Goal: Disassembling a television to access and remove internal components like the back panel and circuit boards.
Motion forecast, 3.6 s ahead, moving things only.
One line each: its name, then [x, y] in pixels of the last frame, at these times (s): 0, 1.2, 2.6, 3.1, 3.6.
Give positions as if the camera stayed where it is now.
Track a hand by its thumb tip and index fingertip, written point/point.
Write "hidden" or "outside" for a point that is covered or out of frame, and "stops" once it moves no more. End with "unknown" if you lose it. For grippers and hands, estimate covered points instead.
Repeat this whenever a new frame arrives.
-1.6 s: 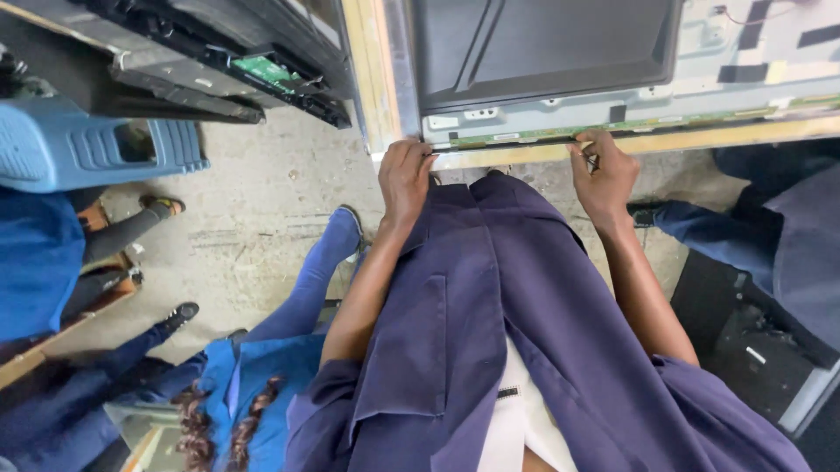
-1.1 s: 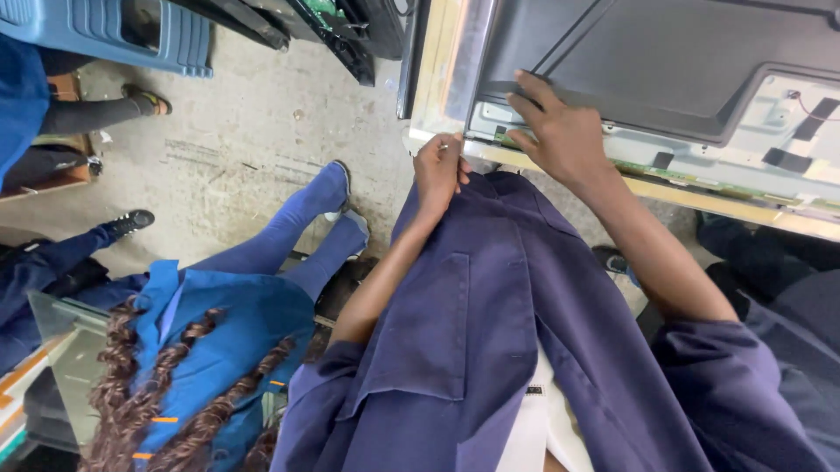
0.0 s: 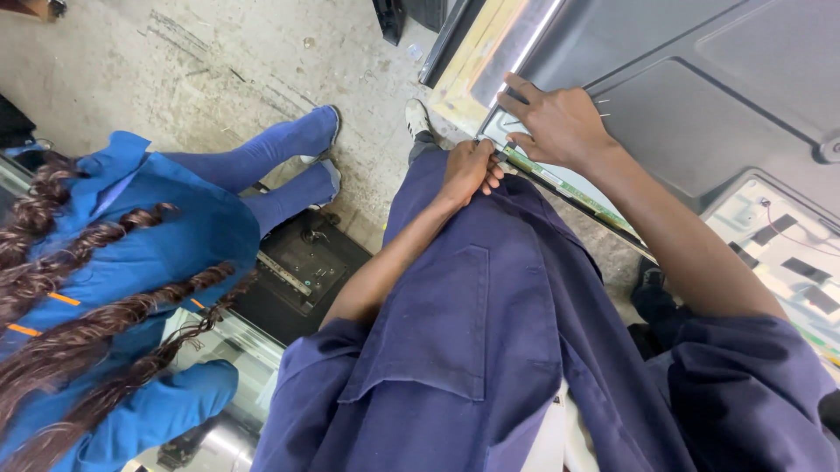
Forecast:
long thin black bezel strip: [610, 228] [686, 258] [690, 288] [669, 291] [697, 304]
small black screwdriver: hidden [641, 200] outside outside outside
left hand: [490, 146]/[501, 166] [488, 149]/[492, 154] [450, 135]/[457, 137] unknown
right hand: [508, 136]/[505, 97] [625, 171]/[640, 149] outside outside outside

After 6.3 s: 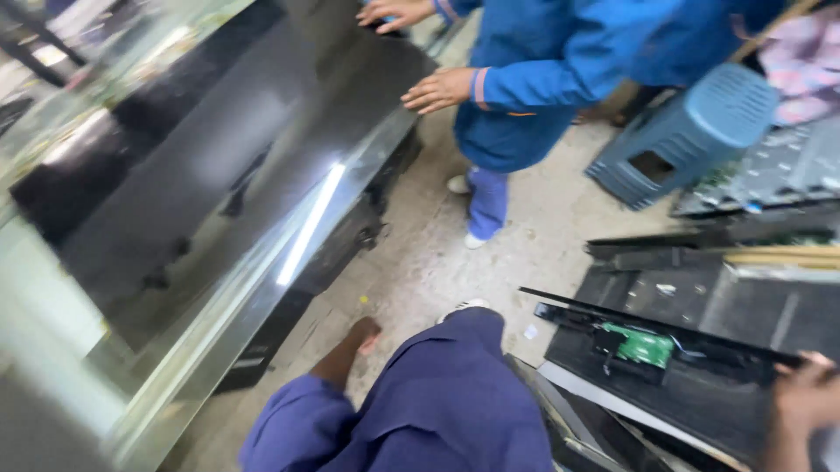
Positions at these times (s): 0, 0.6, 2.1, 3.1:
long thin black bezel strip: [669, 329] [713, 297] outside hidden
small black screwdriver: hidden [836, 343] [693, 454] outside
left hand: [383, 326]/[383, 328] [465, 238]/[470, 241] [540, 272]/[540, 275] outside
right hand: [809, 345]/[802, 349] [831, 329]/[812, 332] [708, 437]/[688, 418] outside

